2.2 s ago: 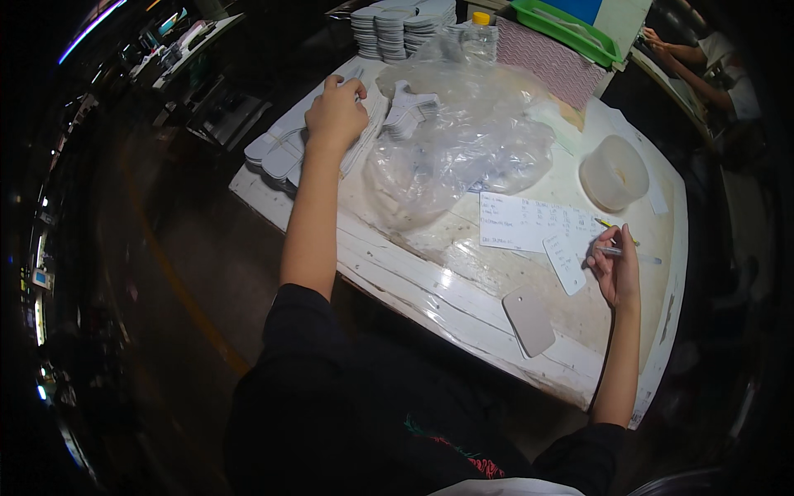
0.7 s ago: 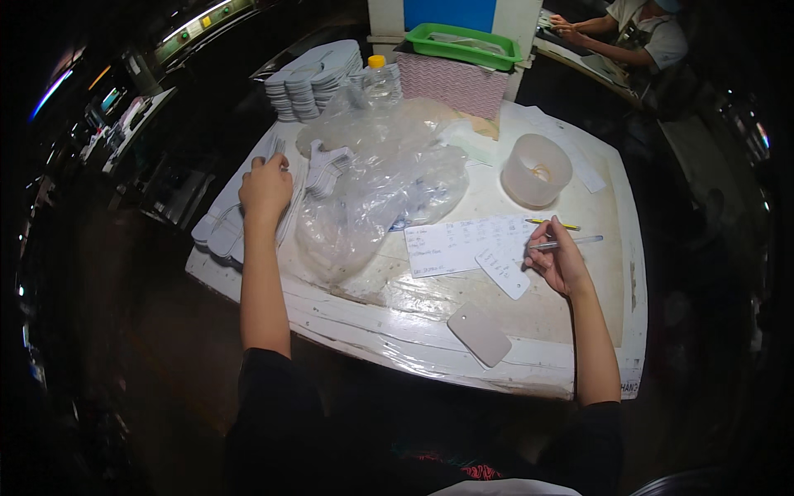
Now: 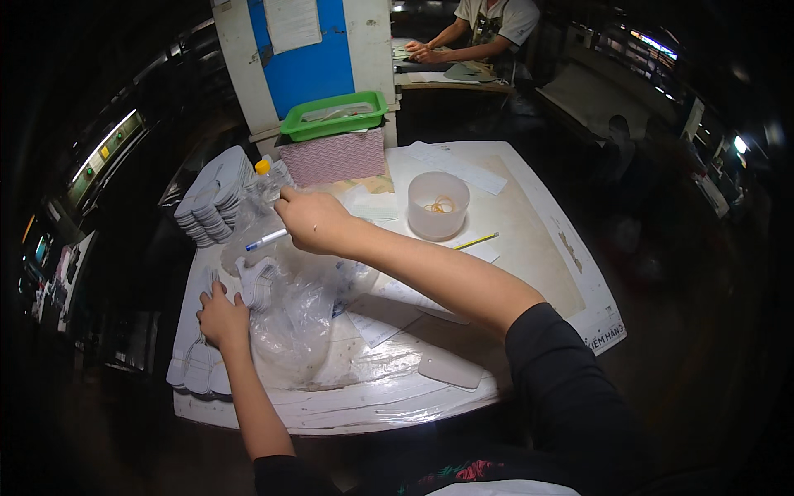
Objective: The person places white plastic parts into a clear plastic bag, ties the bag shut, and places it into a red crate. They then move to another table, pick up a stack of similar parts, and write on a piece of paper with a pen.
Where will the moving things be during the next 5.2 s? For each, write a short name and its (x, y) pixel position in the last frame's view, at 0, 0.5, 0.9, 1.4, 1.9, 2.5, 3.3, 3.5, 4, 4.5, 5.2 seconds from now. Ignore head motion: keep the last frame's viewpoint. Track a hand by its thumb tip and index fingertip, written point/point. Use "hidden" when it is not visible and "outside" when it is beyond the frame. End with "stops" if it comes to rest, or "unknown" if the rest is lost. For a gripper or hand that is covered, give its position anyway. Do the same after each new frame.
white ballpoint pen with blue end: (273, 237) (243, 257) (239, 260) (215, 393) hidden hidden hidden hidden (175, 384) (291, 180) (302, 196)
left hand: (237, 299)/(221, 292) (238, 302)/(226, 294) (236, 302)/(225, 293) (237, 303)/(224, 291) (235, 301)/(225, 289) (220, 298)/(215, 287) (224, 299)/(219, 283) (224, 300)/(219, 284) (221, 297)/(211, 281) (224, 302)/(215, 290) (232, 311)/(217, 296)
right hand: (299, 227)/(289, 214) (249, 227)/(247, 206) (244, 237)/(240, 212) (217, 370)/(215, 358) (236, 380)/(227, 364) (232, 390)/(222, 373) (229, 406)/(222, 379) (227, 408)/(223, 382) (194, 362)/(177, 340) (256, 210)/(241, 199) (278, 182)/(264, 178)

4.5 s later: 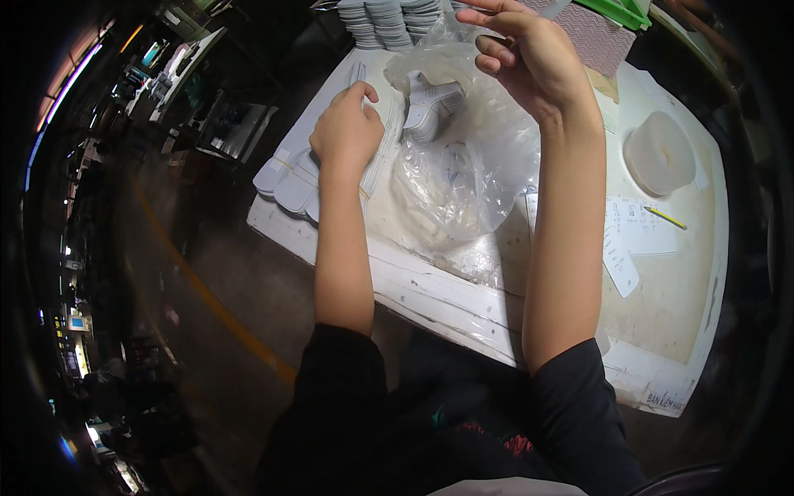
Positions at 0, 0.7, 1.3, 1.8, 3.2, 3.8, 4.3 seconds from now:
white ballpoint pen with blue end: (546, 15) (549, 41) (551, 41) (518, 38) (509, 52) (504, 51) (494, 51)
left hand: (371, 113)/(365, 96) (377, 127)/(364, 103) (370, 129)/(367, 105) (380, 136)/(369, 117) (377, 142)/(371, 124) (371, 140)/(377, 126) (373, 140)/(368, 129)
right hand: (483, 22)/(460, 3) (528, 7)/outside outside outside/(478, 2) outside outside/(489, 3) outside

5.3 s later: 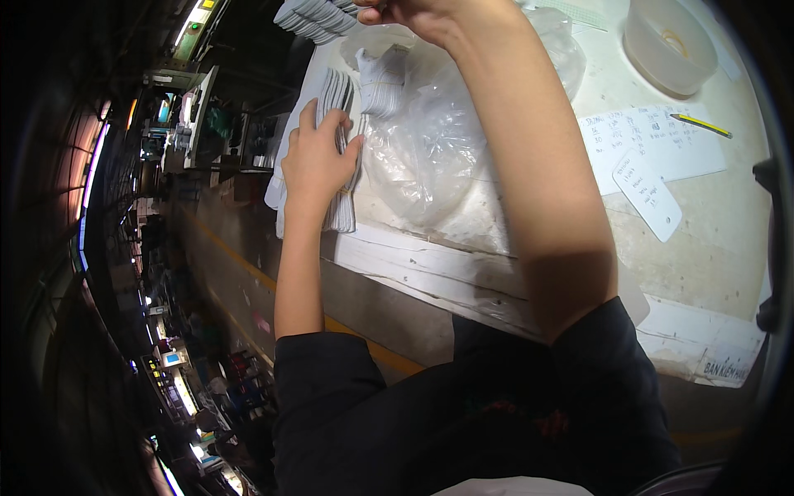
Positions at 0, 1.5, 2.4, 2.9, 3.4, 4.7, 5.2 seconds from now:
white ballpoint pen with blue end: hidden hidden outside hidden hidden (763, 161) (761, 158)
left hand: (355, 141)/(343, 126) (355, 139)/(350, 122) (344, 137)/(332, 112) (348, 141)/(321, 117) (340, 135)/(317, 114) (437, 69)/(431, 58) (437, 88)/(432, 48)

